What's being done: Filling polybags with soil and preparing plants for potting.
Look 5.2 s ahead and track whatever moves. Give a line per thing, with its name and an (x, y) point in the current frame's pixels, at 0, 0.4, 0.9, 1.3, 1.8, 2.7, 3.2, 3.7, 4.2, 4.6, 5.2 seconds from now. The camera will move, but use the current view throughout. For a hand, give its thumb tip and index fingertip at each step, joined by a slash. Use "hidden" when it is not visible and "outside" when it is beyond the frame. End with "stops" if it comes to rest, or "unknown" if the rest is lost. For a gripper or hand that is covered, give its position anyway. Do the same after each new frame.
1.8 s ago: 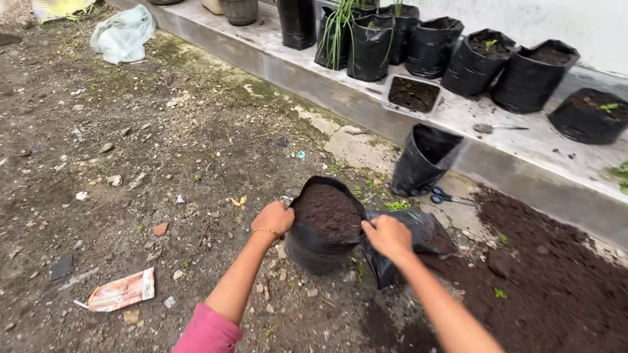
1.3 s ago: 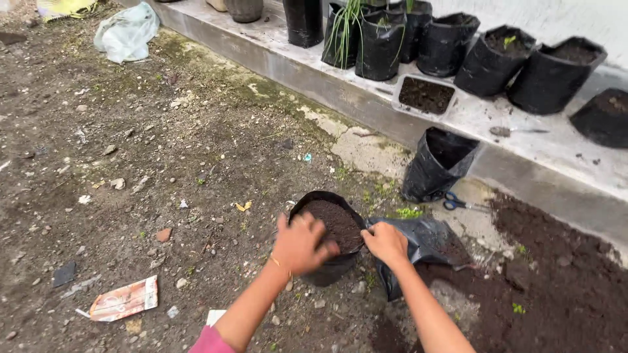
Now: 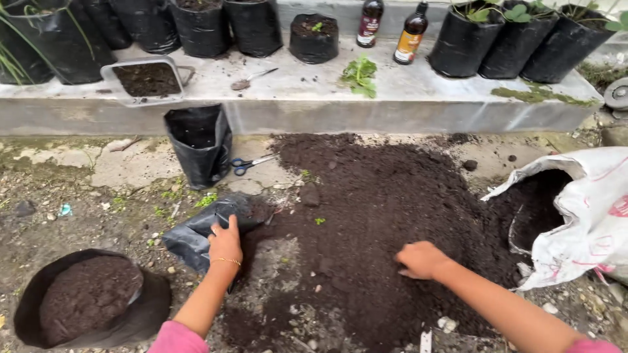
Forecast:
crumpled black polybag: (214, 231) (332, 237) (388, 223) (376, 199) (356, 224) (347, 230) (349, 229) (345, 221) (342, 229) (336, 230) (330, 230)
left hand: (230, 241)/(232, 219) (302, 202)/(294, 195) (349, 244)/(330, 206) (327, 224)/(313, 205) (319, 256)/(324, 223) (320, 261)/(306, 217) (306, 249)/(305, 216) (302, 244)/(303, 211) (301, 247)/(305, 220) (308, 250)/(312, 228) (297, 250)/(294, 217)
right hand: (401, 276)/(402, 263) (329, 256)/(338, 213) (370, 217)/(368, 207) (386, 301)/(370, 242) (389, 241)/(394, 223) (353, 292)/(354, 251) (370, 221)/(379, 209) (378, 213)/(392, 192) (348, 267)/(346, 245) (337, 267)/(341, 254) (326, 220)/(320, 209)

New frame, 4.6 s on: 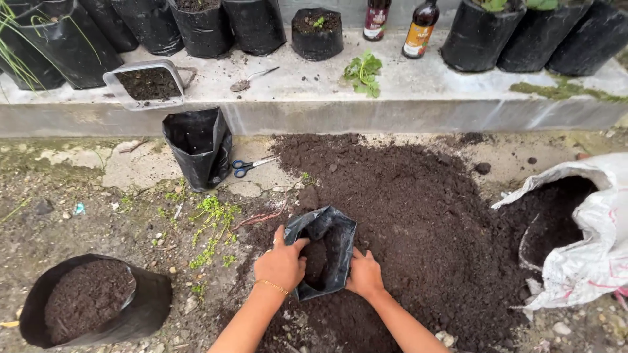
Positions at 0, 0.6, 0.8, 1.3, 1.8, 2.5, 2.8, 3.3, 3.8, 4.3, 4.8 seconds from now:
crumpled black polybag: (320, 252) (319, 247) (312, 245) (316, 246) (311, 246) (293, 245) (313, 248) (308, 250) (297, 249) (303, 249) (295, 262)
left hand: (302, 260)/(308, 238) (292, 259)/(291, 225) (278, 259)/(279, 226) (283, 254)/(280, 220) (281, 258)/(283, 221) (261, 251)/(262, 223) (282, 256)/(284, 227) (279, 257)/(282, 225) (260, 256)/(255, 253) (259, 254)/(248, 238) (272, 253)/(254, 240)
right hand: (336, 276)/(341, 262) (322, 230)/(315, 219) (356, 225)/(350, 220) (361, 306)/(346, 279) (327, 231)/(331, 210) (322, 314)/(323, 272) (344, 294)/(337, 277) (310, 233)/(316, 216) (325, 241)/(325, 255) (341, 231)/(348, 241) (366, 203)/(377, 181)

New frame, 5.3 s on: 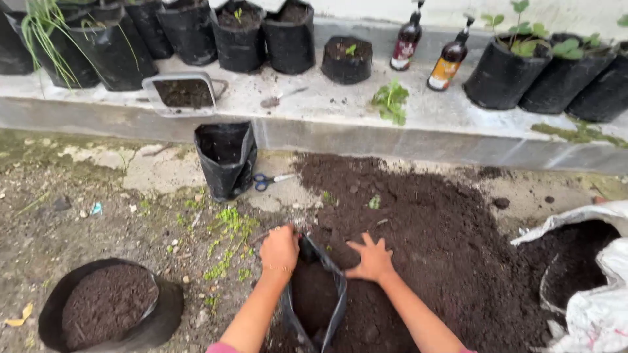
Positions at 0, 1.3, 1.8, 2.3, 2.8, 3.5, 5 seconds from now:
crumpled black polybag: (314, 292) (297, 291) (301, 289) (301, 289) (312, 279) (303, 281) (382, 260)
broad-leaved green sprig: hidden (303, 236) (291, 232) (212, 207) (213, 283) stops
left hand: (298, 234)/(294, 232) (270, 278)/(270, 260) (300, 263)/(292, 240) (259, 231)/(250, 235) (277, 272)/(273, 267) (276, 275)/(274, 263) (415, 321)/(401, 301)
right hand: (348, 278)/(348, 243) (293, 266)/(296, 253) (309, 243)/(298, 233) (343, 245)/(348, 228) (340, 318)/(345, 285) (302, 265)/(302, 251) (515, 284)/(502, 273)

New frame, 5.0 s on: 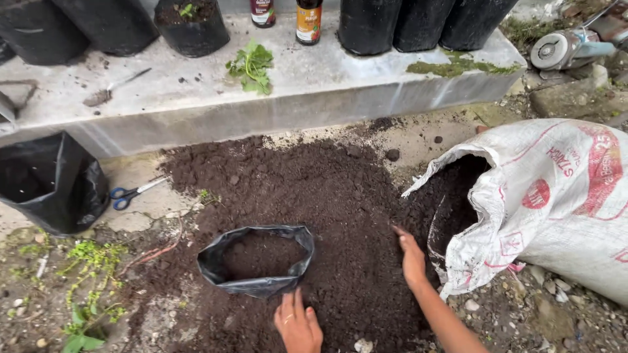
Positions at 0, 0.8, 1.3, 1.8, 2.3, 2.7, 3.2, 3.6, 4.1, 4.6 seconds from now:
crumpled black polybag: (257, 260) (257, 260) (257, 260) (260, 243) (254, 271) (264, 269) (275, 263) (269, 271) (260, 263) (174, 271)
left hand: (306, 307)/(292, 289) (298, 214)/(292, 201) (221, 229)/(228, 230) (224, 260)/(229, 258) (204, 263)/(209, 259) (217, 254)/(209, 248) (248, 238)/(237, 245) (217, 246)/(220, 242) (197, 248)/(194, 261) (78, 266)/(77, 257)
right hand: (404, 236)/(393, 227) (339, 205)/(318, 200) (249, 217)/(249, 209) (298, 261)/(295, 262) (269, 260)/(285, 239) (302, 246)/(307, 237) (287, 231)/(296, 231) (299, 234)/(307, 218) (285, 232)/(284, 235) (202, 249)/(211, 231)

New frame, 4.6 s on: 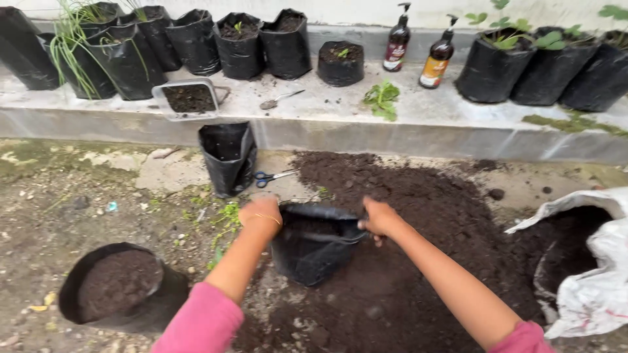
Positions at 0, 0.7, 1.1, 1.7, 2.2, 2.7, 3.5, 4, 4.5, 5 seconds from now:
crumpled black polybag: (314, 241) (279, 249) (275, 259) (284, 253) stops
left hand: (274, 210)/(271, 205) (247, 273)/(248, 275) (270, 294)/(269, 300) (292, 296)/(292, 302) (380, 303)/(372, 275) (432, 204)/(422, 191) (391, 205)/(390, 205) (252, 187)/(254, 188) (256, 226)/(260, 227) (271, 258)/(271, 250)
right hand: (357, 222)/(364, 211) (303, 207)/(313, 202) (288, 217)/(294, 210) (279, 210)/(281, 210) (417, 271)/(417, 251) (478, 233)/(499, 226) (422, 215)/(416, 208) (300, 190)/(283, 191) (286, 216)/(287, 212) (304, 251)/(303, 247)

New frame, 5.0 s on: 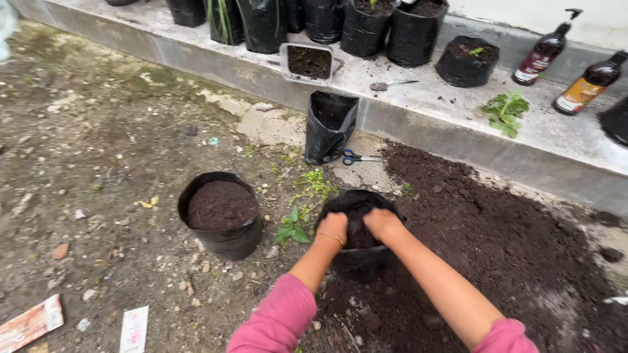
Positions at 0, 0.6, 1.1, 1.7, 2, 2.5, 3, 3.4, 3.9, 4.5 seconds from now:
left hand: (340, 233)/(341, 226) outside/(484, 316) (448, 299)/(473, 265) (471, 220)/(456, 202) (488, 225)/(476, 213) (467, 243)/(452, 242) (364, 180)/(345, 185) (353, 205)/(350, 202) (343, 239)/(345, 223) (330, 218)/(315, 211)
right hand: (373, 239)/(371, 234) (508, 327)/(510, 292) outside/(510, 315) (565, 233)/(571, 226) (529, 237)/(537, 223) (503, 257)/(489, 248) (406, 186)/(389, 184) (367, 206)/(377, 194) (378, 239)/(362, 228) (400, 212)/(413, 204)

